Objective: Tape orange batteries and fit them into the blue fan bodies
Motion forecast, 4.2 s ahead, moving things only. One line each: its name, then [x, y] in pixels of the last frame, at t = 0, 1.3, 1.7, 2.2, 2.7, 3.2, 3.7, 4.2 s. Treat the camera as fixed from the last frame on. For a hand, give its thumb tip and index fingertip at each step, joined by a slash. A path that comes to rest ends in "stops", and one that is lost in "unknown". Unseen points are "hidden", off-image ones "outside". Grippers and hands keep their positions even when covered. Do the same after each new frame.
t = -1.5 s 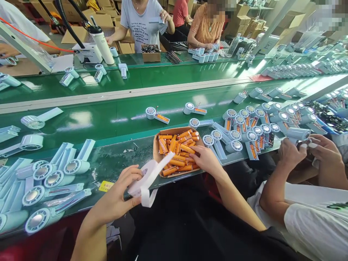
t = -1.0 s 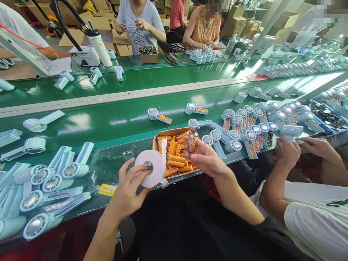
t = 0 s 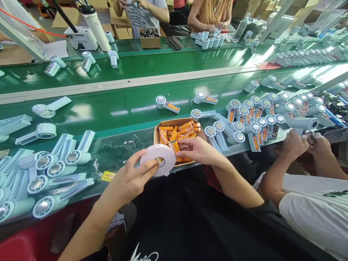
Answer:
white tape roll: [159, 161] [175, 133] [175, 133] [175, 133] [175, 131] [144, 127] [148, 145] [152, 147]
orange battery: [177, 149] [246, 128] [168, 90] [158, 103] [165, 102] stops
light blue fan body: hidden [99, 132] [152, 104] [152, 104] [158, 100] stops
left hand: [141, 171]/[159, 166] [107, 137]/[109, 137] [152, 111]/[151, 112] [157, 101]/[155, 102] [172, 129]/[175, 117] [146, 139]/[148, 131] [146, 155]/[149, 149] [150, 157]/[154, 149]
right hand: [174, 157]/[174, 150] [237, 128]/[255, 114] [167, 100]/[165, 90] [160, 111]/[156, 107] [188, 113]/[184, 114] [170, 183]/[176, 183] [176, 146]/[174, 142] [185, 133]/[182, 129]

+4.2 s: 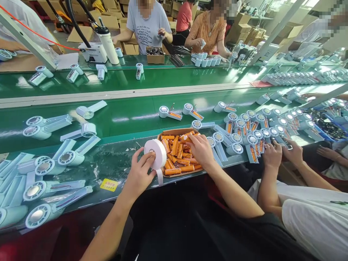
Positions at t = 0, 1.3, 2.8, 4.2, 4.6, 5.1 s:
white tape roll: [155, 154] [165, 158] [175, 147] [175, 148] [163, 138] [132, 139]
orange battery: [186, 136] [182, 151] [221, 123] [182, 115] stops
light blue fan body: hidden hidden [135, 122] [176, 113] stops
left hand: [153, 165]/[157, 157] [156, 168]/[169, 162] [132, 132]/[138, 131] [170, 147]/[174, 137] [161, 149]/[162, 141] [141, 152]/[141, 141]
right hand: [187, 142]/[184, 139] [187, 159]/[186, 154] [216, 131]/[223, 123] [188, 126]/[185, 125] [175, 179]/[176, 183] [160, 183]/[163, 183]

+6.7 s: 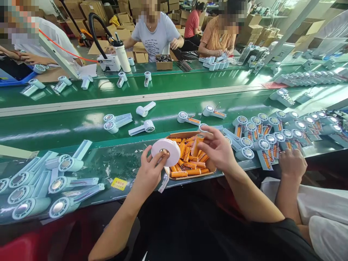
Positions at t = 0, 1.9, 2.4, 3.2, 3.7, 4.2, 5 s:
white tape roll: [165, 153] [186, 152] [186, 152] [188, 150] [158, 139] [156, 150] [171, 159]
orange battery: [197, 145] [192, 116] [178, 126] [183, 115] stops
orange battery: hidden hidden hidden hidden hidden [180, 146] [188, 144]
light blue fan body: [144, 128] [172, 126] [172, 127] [176, 116] stops
left hand: [155, 164]/[168, 156] [172, 130]/[171, 128] [178, 123]/[174, 120] [179, 157]/[186, 152] [154, 152]/[157, 145] [152, 161]/[157, 153] [159, 165]/[172, 162]
right hand: [195, 143]/[193, 131] [186, 120]/[187, 114] [176, 131]/[177, 128] [220, 156]/[214, 157] [177, 194]/[178, 195] [177, 150]/[180, 146] [182, 149]/[180, 141]

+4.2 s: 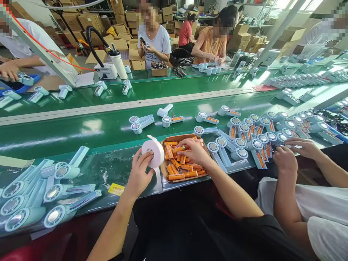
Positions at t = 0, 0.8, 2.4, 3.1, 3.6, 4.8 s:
white tape roll: [153, 153] [168, 161] [171, 168] [171, 168] [171, 168] [162, 179]
orange battery: [177, 149] [184, 146] [151, 124] [136, 121] [135, 133] [155, 131]
light blue fan body: [164, 110] [164, 110] [131, 138] [134, 135] [134, 136] [149, 130]
left hand: [150, 165]/[154, 157] [157, 168]/[170, 165] [133, 127]/[130, 126] [142, 131]/[141, 128] [146, 130]/[144, 127] [175, 167]/[174, 165]
right hand: [174, 152]/[177, 149] [178, 151]/[176, 144] [158, 125]/[161, 118] [140, 121]/[143, 118] [145, 135]/[142, 130] [210, 158]/[203, 163]

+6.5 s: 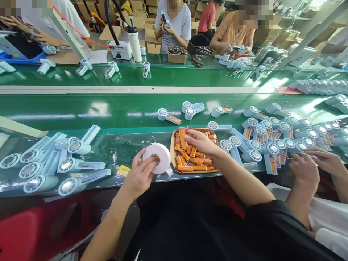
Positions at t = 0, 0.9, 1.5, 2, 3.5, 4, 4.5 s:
white tape roll: [157, 158] [170, 163] [144, 156] stops
orange battery: [183, 138] [189, 146] [252, 134] [259, 130] [169, 118] [174, 119] [181, 119]
light blue fan body: [191, 106] [191, 106] [191, 106] [184, 106] [164, 119] [165, 114] [177, 115]
left hand: [149, 169]/[158, 162] [169, 171]/[176, 166] [188, 126]/[189, 122] [179, 113]/[181, 110] [165, 112]/[163, 110] [168, 107]/[164, 104] [145, 167]/[148, 161]
right hand: [180, 138]/[174, 134] [187, 144]/[186, 141] [243, 139]/[246, 133] [250, 136]/[252, 128] [167, 117]/[166, 120] [166, 121]/[164, 119] [199, 152]/[195, 148]

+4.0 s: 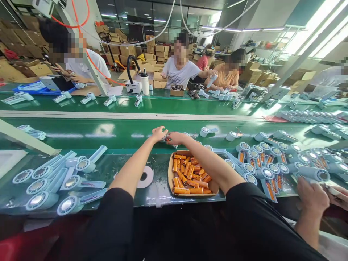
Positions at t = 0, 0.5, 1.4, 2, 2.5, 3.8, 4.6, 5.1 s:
white tape roll: [145, 176] [146, 174] [151, 163] [168, 174] [170, 174] [144, 165] stops
orange battery: hidden hidden [181, 156] [200, 160] [187, 168] [187, 175] [219, 187] hidden
light blue fan body: [166, 137] [195, 138] stops
light blue fan body: [208, 131] [208, 131] [208, 131] [208, 131] [208, 131] [208, 131] [234, 126] [184, 122]
left hand: [169, 131]/[167, 128] [144, 187]/[148, 181] [149, 175]/[152, 164] [160, 183]/[170, 176] [162, 182]/[175, 176] [178, 174]/[181, 175] [236, 134]/[235, 131] [177, 127]/[183, 123]
right hand: [167, 143]/[166, 141] [195, 173]/[192, 169] [183, 157]/[183, 158] [193, 163]/[198, 160] [186, 172]/[183, 164] [183, 182]/[180, 172] [221, 197]/[218, 180] unknown

